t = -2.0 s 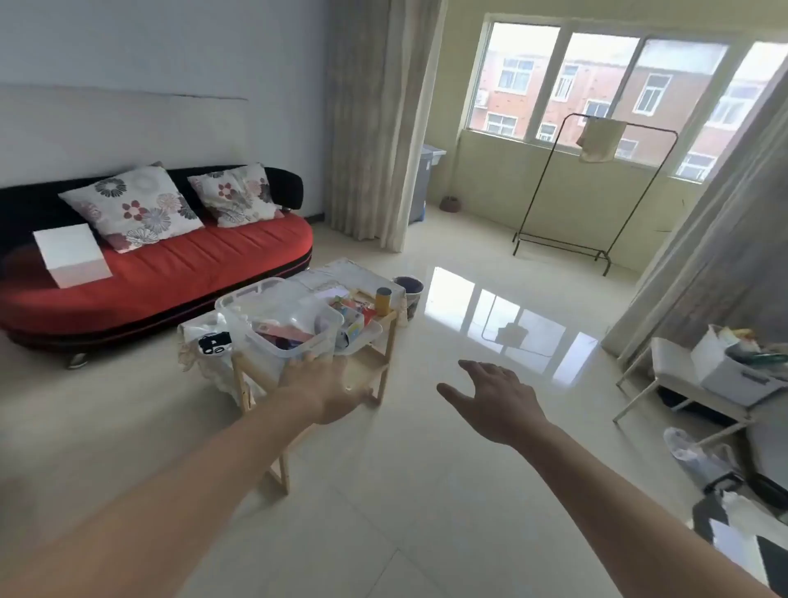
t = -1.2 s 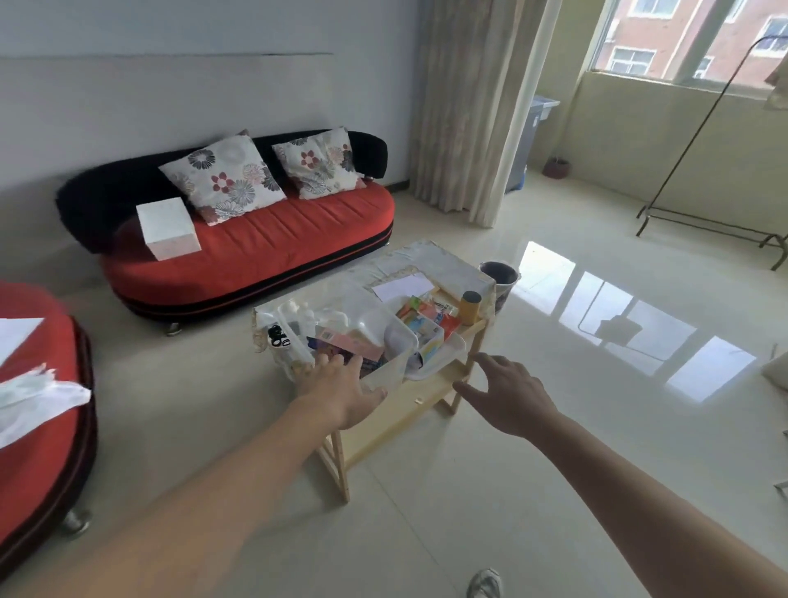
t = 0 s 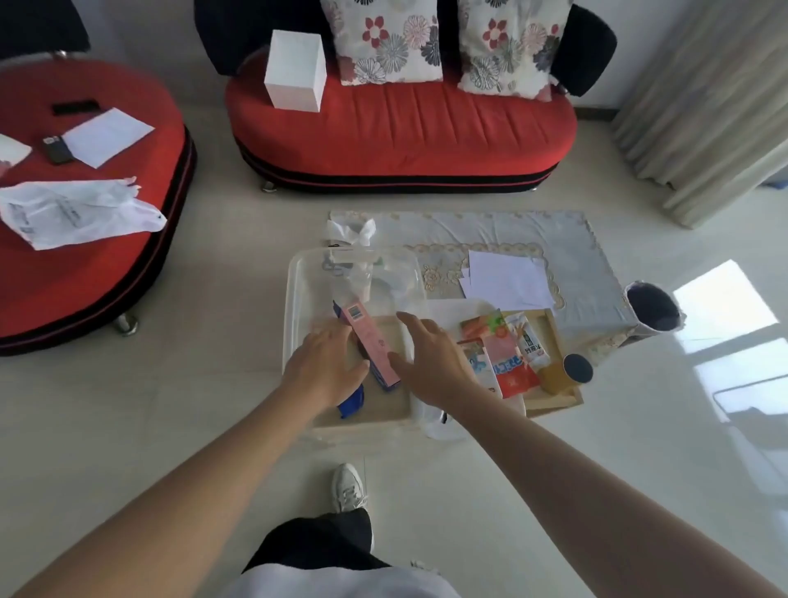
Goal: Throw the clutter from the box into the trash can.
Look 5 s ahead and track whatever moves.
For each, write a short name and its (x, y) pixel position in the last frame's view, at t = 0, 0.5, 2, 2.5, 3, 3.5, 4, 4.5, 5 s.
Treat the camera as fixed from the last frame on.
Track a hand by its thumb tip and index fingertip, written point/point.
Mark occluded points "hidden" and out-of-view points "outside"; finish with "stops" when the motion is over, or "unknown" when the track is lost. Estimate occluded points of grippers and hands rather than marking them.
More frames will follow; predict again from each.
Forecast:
pink and blue cookie box: (368, 344) (361, 328) (366, 309) (420, 252) (615, 299) outside outside outside outside
crumpled blue wrapper: (352, 402) (352, 402) (344, 345) (367, 271) (541, 295) outside outside outside outside
left hand: (365, 357)/(353, 328) (356, 364)/(342, 338) (352, 342)/(344, 341) (378, 281)/(370, 268) (545, 308)/(540, 285) outside outside outside outside
right hand: (390, 351)/(401, 308) (368, 353)/(373, 318) (376, 342)/(383, 295) (421, 288)/(447, 238) (610, 342)/(666, 294) outside outside outside outside

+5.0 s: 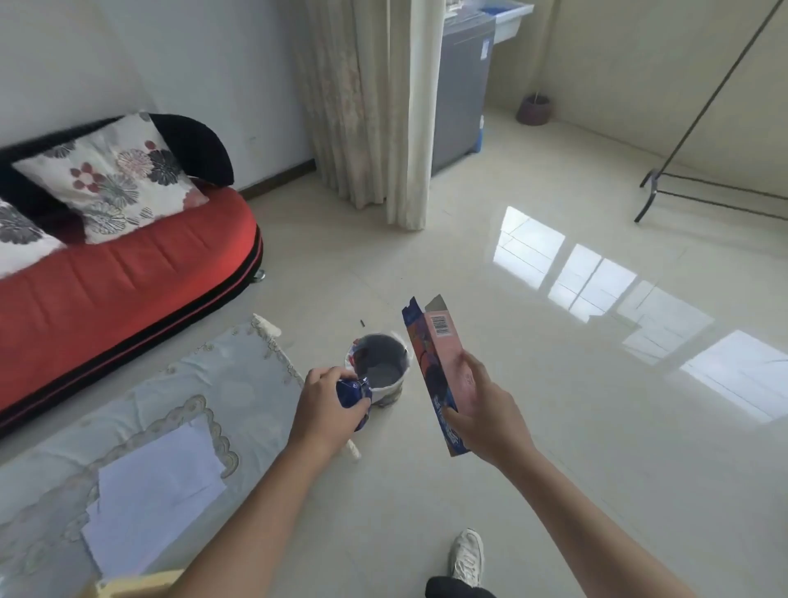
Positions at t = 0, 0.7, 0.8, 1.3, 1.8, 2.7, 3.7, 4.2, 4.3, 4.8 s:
pink and blue cookie box: (440, 370) (406, 282) (401, 284) (391, 313) (381, 331) (360, 288) hidden hidden hidden hidden
crumpled blue wrapper: (353, 395) (362, 303) (360, 303) (361, 326) (366, 348) (349, 289) hidden hidden hidden hidden
left hand: (369, 402)/(358, 379) (370, 308)/(359, 301) (369, 306)/(358, 300) (368, 324)/(359, 320) (374, 340)/(357, 338) (346, 266)/(325, 258) (280, 182)/(222, 179) (238, 329)/(144, 367) (229, 362)/(122, 418) outside
right hand: (448, 405)/(464, 353) (414, 302)/(415, 282) (407, 301)/(409, 283) (395, 322)/(396, 312) (380, 330)/(389, 324) (356, 257)/(358, 241) (304, 160)/(275, 135) (258, 248)/(193, 221) (249, 270)/(176, 246) (116, 548)/outside

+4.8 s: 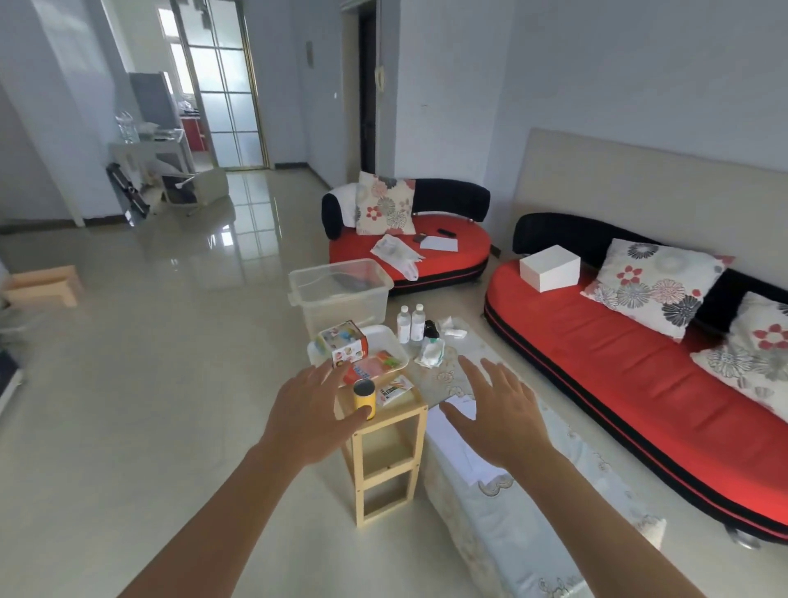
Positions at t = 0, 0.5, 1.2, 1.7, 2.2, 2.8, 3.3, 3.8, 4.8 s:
yellow chip can: (364, 397) (364, 397) (364, 397) (364, 397) (362, 400) (362, 396) (383, 366) (419, 336) (542, 585)
small white snack wrapper: (395, 390) (395, 390) (395, 390) (395, 390) (395, 390) (395, 384) (422, 342) (466, 325) outside
left hand: (369, 402)/(349, 358) (325, 378)/(319, 344) (366, 360)/(359, 338) (371, 390)/(365, 365) (367, 395)/(365, 375) (366, 385)/(365, 364) (385, 355)/(385, 334) (415, 327)/(420, 302) (492, 583)/(543, 548)
right hand: (443, 397)/(465, 351) (380, 383)/(405, 352) (390, 359)/(404, 345) (384, 380)/(404, 371) (373, 382)/(398, 378) (385, 391)/(394, 381) (415, 348)/(418, 334) (454, 334)/(462, 315) outside

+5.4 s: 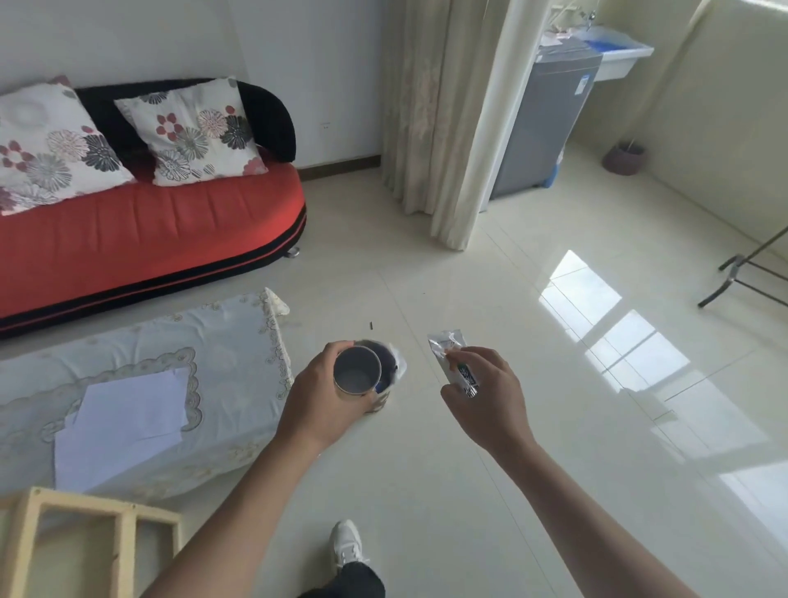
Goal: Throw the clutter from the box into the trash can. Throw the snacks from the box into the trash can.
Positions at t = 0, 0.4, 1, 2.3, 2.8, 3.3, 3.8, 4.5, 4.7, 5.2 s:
yellow chip can: (357, 372) (359, 332) (347, 333) (367, 371) stops
small white snack wrapper: (454, 361) (423, 307) (390, 287) hidden hidden hidden hidden hidden hidden hidden
left hand: (380, 392)/(360, 347) (374, 323)/(360, 294) (362, 303)/(344, 285) (359, 344)/(340, 337) (342, 296)/(322, 283) (331, 227)/(300, 207) (284, 243)/(221, 229) outside outside outside
right hand: (454, 389)/(446, 358) (422, 325)/(417, 306) (387, 295)/(385, 288) (370, 340)/(375, 332) (361, 291)/(364, 275) (346, 224)/(347, 198) (304, 212)/(281, 179) (22, 524)/outside outside outside

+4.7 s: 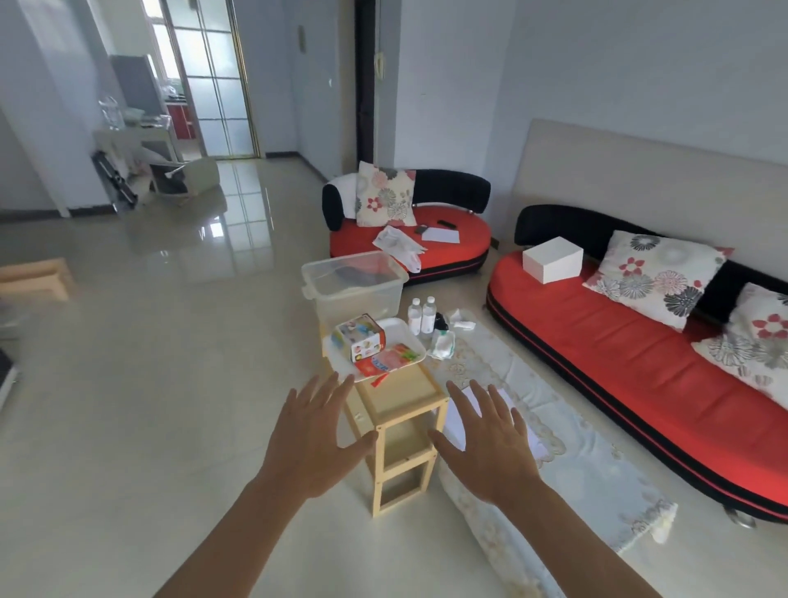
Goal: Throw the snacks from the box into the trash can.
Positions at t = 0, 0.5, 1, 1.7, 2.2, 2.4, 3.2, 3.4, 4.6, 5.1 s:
snack box with blue cartoon elephant: (359, 337) (359, 337) (359, 337) (359, 337) (359, 337) (364, 336) (378, 315) (389, 298) (468, 361) (535, 493)
red sausage package: (387, 360) (387, 360) (387, 360) (387, 360) (387, 360) (386, 359) (398, 338) (410, 327) (463, 443) outside
left hand: (374, 428)/(353, 369) (338, 367)/(325, 329) (365, 312)/(354, 293) (362, 312)/(360, 302) (368, 334)/(369, 316) (368, 340)/(369, 318) (380, 322)/(381, 301) (385, 309)/(392, 286) (439, 377)/(488, 352) (498, 526)/(560, 481)
right hand: (438, 427)/(452, 376) (387, 370)/(403, 341) (385, 334)/(402, 323) (380, 345)/(399, 341) (379, 355)/(401, 350) (379, 361)/(399, 354) (393, 344)/(401, 331) (404, 333)/(415, 320) (443, 448)/(479, 445) outside

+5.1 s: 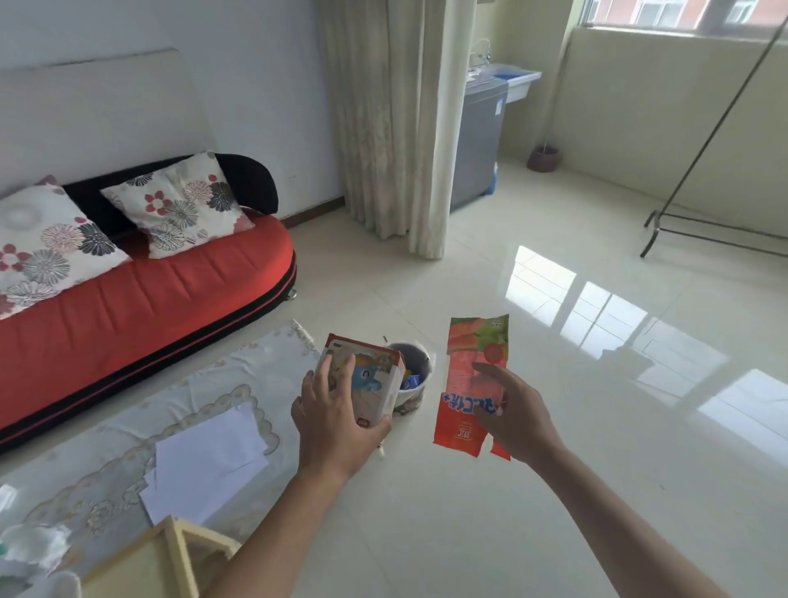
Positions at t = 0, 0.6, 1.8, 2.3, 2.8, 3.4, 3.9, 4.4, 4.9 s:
snack box with blue cartoon elephant: (363, 379) (382, 329) (393, 309) (392, 345) (396, 365) (403, 364) stops
red sausage package: (474, 386) (489, 323) (442, 287) (427, 322) (418, 348) (421, 356) stops
left hand: (392, 415)/(351, 356) (414, 339)/(375, 303) (421, 284)/(389, 274) (412, 315)/(384, 314) (410, 336)/(384, 336) (399, 330)/(377, 329) (395, 288)/(373, 282) (401, 225)/(375, 215) (432, 180)/(396, 170)
right hand: (479, 406)/(477, 368) (499, 332)/(492, 301) (450, 277)/(440, 266) (431, 313)/(421, 302) (421, 339)/(408, 325) (408, 326)/(405, 314) (405, 278)/(402, 265) (408, 208)/(404, 197) (455, 155)/(440, 148)

